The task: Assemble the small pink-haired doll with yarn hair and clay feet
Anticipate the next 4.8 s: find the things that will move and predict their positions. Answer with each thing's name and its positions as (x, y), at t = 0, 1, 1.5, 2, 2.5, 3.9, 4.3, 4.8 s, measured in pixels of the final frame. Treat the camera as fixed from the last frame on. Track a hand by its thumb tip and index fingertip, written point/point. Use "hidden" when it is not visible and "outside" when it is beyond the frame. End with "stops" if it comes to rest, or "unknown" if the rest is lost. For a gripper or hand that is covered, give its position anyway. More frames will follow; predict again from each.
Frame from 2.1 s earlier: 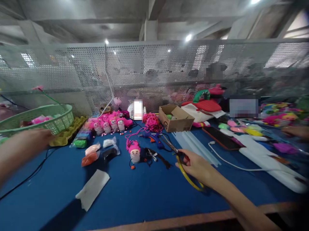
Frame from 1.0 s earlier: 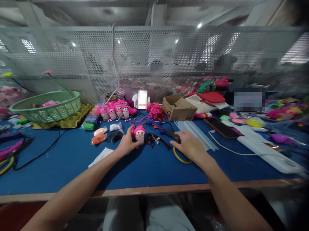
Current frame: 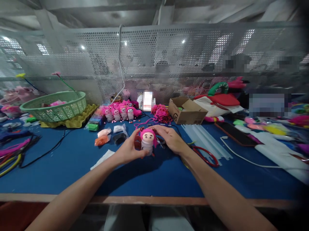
pink-haired doll: (148, 141) (149, 144) (149, 144) (153, 152) (140, 138) (144, 147) stops
left hand: (149, 152)/(144, 129) (150, 157)/(146, 132) (150, 156)/(146, 130) (154, 164)/(151, 135) (141, 148)/(135, 124) (138, 145)/(137, 143) (135, 140)/(136, 141) (134, 141)/(134, 142)
right hand: (156, 128)/(148, 131) (159, 126)/(153, 128) (156, 129)/(151, 132) (148, 140)/(148, 145) (151, 132)/(151, 138) (135, 138)/(145, 142) (137, 136)/(140, 140) (136, 136)/(139, 140)

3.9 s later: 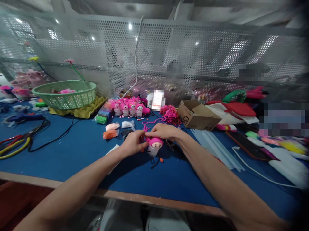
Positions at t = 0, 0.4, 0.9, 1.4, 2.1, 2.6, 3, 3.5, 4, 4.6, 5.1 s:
left hand: (148, 143)/(146, 140) (146, 138)/(146, 138) (144, 138)/(143, 140) (151, 142)/(147, 144) (155, 148)/(148, 140) (155, 149)/(149, 140) (155, 149)/(148, 140) (153, 149)/(146, 140) (154, 149)/(146, 139) (147, 133)/(144, 130) (154, 133)/(161, 135)
right hand: (146, 136)/(155, 141) (148, 134)/(150, 138) (147, 134)/(149, 138) (150, 133)/(152, 135) (149, 129)/(151, 133) (150, 128)/(152, 133) (149, 131)/(151, 137) (162, 133)/(158, 131) (165, 139)/(165, 141) (164, 140)/(161, 135) (163, 137)/(162, 137)

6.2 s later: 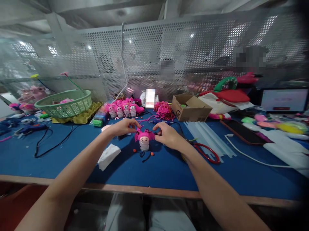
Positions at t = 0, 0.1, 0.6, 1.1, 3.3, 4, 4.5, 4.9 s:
pink-haired doll: (144, 141) (144, 140) (144, 140) (144, 140) (146, 135) (144, 133) stops
bag of orange clay: (103, 135) (103, 135) (103, 135) (103, 135) hidden (123, 131) (138, 153) (143, 148)
left hand: (136, 131)/(141, 129) (135, 135)/(141, 132) (135, 131)/(137, 131) (137, 146)/(139, 129) unknown
right hand: (156, 136)/(153, 132) (155, 137)/(152, 131) (153, 136)/(155, 137) (155, 144)/(155, 137) (145, 141)/(145, 132) (144, 140)/(144, 133) (153, 139)/(153, 143) (154, 148)/(154, 148)

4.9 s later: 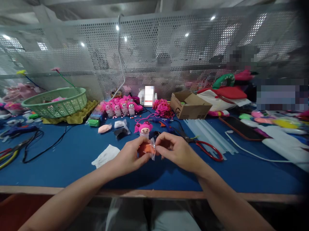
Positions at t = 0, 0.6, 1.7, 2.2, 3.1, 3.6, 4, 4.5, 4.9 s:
bag of orange clay: (147, 150) (149, 151) (147, 150) (146, 149) (102, 137) stops
small bit of orange clay: hidden hidden hidden hidden (153, 146) (153, 130) (154, 132) (151, 139) (149, 141)
left hand: (150, 154)/(151, 148) (152, 155)/(148, 151) (150, 154)/(147, 149) (149, 153)/(146, 148) (103, 141)/(102, 139) (133, 128)/(131, 126) (137, 130)/(136, 130) (151, 145)/(150, 143) (151, 145)/(149, 142)
right hand: (157, 148)/(157, 148) (157, 150)/(155, 151) (154, 151)/(153, 154) (155, 150)/(155, 154) (154, 139)/(157, 140) (153, 127)/(154, 132) (154, 131)/(155, 133) (151, 134)/(152, 142) (149, 138)/(152, 144)

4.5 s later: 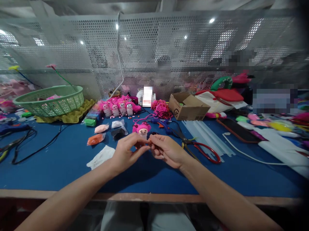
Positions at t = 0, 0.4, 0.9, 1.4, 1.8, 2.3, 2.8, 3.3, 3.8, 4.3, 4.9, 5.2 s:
right hand: (149, 135)/(150, 143) (147, 140)/(150, 145) (147, 139)/(148, 146) (148, 138)/(149, 145) (147, 142)/(150, 146) (146, 142)/(149, 146) (147, 141)/(149, 146) (146, 142)/(149, 146) (146, 143)/(149, 147) (147, 142)/(150, 146) stops

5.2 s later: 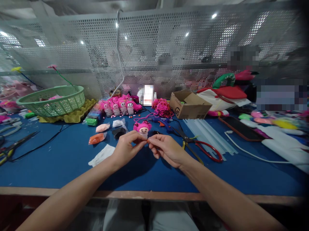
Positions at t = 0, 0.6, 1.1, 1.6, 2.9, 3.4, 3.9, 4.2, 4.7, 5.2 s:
pink-haired doll: (143, 130) (143, 130) (143, 130) (143, 130) (143, 130) (143, 130) (143, 130) (144, 133) (145, 132) (150, 124)
small bit of orange clay: (147, 141) (147, 140) (147, 140) (149, 138) (149, 138) (149, 138) (148, 137) (149, 137) (149, 134) (156, 123)
left hand: (146, 142)/(147, 142) (146, 141)/(148, 142) (145, 141)/(147, 142) (137, 141)/(139, 142) (134, 142)/(133, 142) (132, 142)/(133, 143) (129, 143)/(131, 142) (139, 140)/(137, 137) (147, 139)/(143, 133) (154, 133)/(150, 129)
right hand: (147, 138)/(150, 144) (147, 138)/(149, 145) (148, 138)/(150, 144) (148, 138)/(152, 142) (149, 135)/(149, 140) (148, 137)/(151, 140) (148, 139)/(150, 138) (148, 136)/(150, 139) (150, 136)/(151, 134) (156, 122)/(155, 124)

